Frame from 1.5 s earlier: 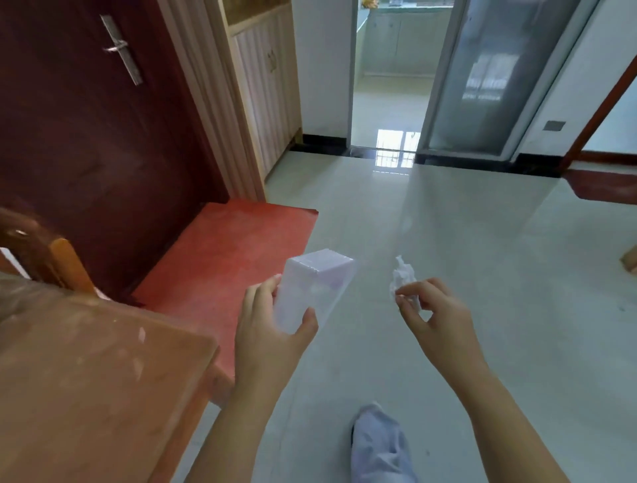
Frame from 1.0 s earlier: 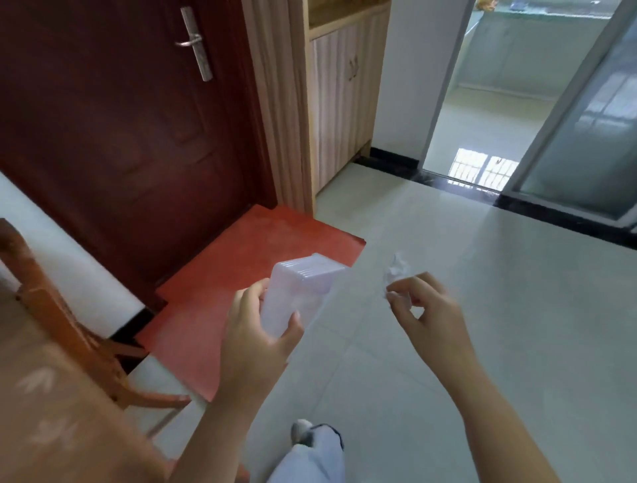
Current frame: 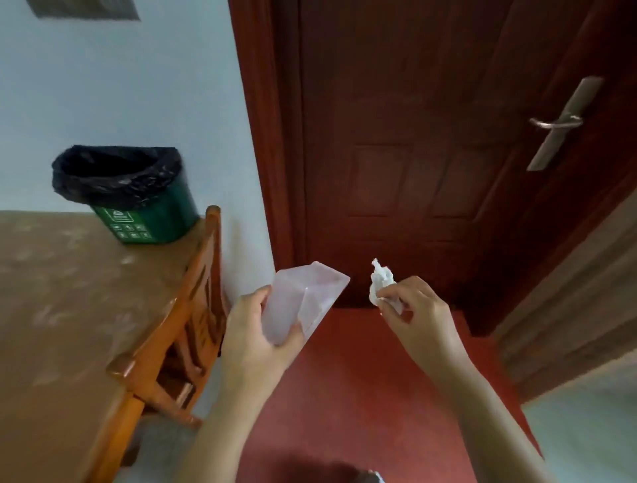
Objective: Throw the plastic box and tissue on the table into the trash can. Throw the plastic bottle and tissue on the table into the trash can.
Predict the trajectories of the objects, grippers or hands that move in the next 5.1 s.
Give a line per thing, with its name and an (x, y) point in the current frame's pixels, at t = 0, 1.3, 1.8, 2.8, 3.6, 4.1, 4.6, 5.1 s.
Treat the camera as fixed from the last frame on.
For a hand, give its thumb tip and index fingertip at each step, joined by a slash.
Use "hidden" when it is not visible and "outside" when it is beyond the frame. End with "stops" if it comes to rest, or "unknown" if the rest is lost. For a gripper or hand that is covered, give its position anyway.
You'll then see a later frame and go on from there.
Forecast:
translucent plastic box: (303, 298) (87, 161) (87, 142) (111, 149) hidden hidden hidden hidden
crumpled white tissue: (381, 284) (137, 138) hidden hidden hidden hidden hidden hidden
left hand: (306, 320)/(273, 287) (92, 181)/(54, 172) (89, 151)/(56, 153) (107, 205)/(84, 202) outside unknown
right hand: (381, 304)/(379, 301) (144, 146)/(139, 145) (135, 135)/(123, 128) (113, 167)/(100, 162) outside outside unknown

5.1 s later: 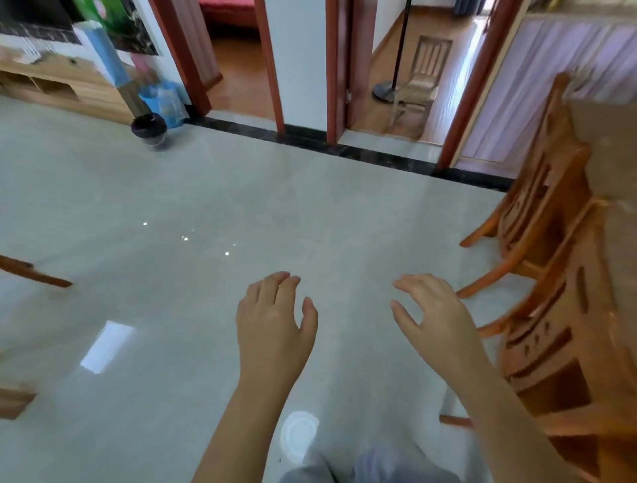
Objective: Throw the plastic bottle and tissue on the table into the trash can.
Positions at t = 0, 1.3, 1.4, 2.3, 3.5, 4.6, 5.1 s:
left hand: (303, 296)/(296, 284) (436, 51)/(436, 50) (445, 46)/(445, 46) (579, 11)/(578, 16) outside outside outside
right hand: (397, 301)/(396, 286) (471, 52)/(478, 49) (476, 53)/(483, 49) (601, 30)/(608, 28) outside outside outside

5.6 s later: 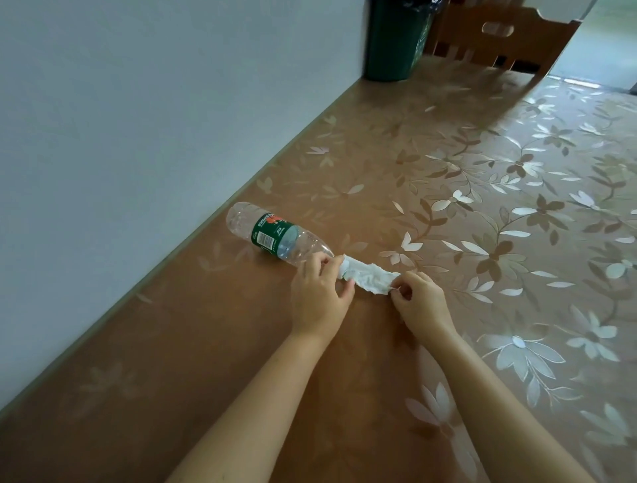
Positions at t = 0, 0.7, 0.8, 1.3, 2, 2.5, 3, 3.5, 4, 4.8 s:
clear plastic bottle with green label: (282, 239) (297, 233) (306, 232) (293, 263) (286, 472) hidden hidden hidden hidden hidden
long crumpled white tissue: (369, 276) (372, 276) (366, 279) (366, 302) outside hidden hidden hidden hidden hidden
left hand: (349, 278)/(339, 262) (323, 307)/(313, 289) (313, 306)/(304, 291) (294, 327)/(276, 319) outside unknown
right hand: (398, 292)/(391, 290) (396, 289)/(391, 287) (391, 291)/(386, 290) (393, 320)/(389, 317) outside unknown

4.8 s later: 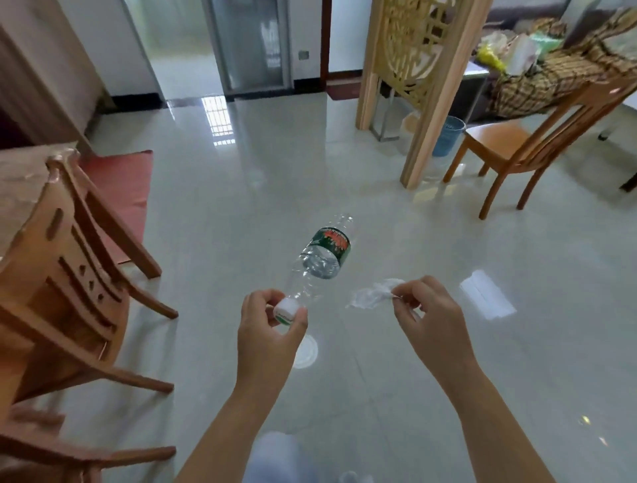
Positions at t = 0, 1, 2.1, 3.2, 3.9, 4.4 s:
clear plastic bottle with green label: (320, 263) (184, 86) (50, 28) outside outside outside
long crumpled white tissue: (377, 294) (215, 93) (81, 44) outside outside outside
left hand: (303, 309)/(287, 300) (181, 108)/(170, 98) (55, 39)/(48, 42) outside outside outside
right hand: (398, 301)/(395, 299) (226, 94)/(222, 90) (93, 41)/(90, 39) outside outside outside

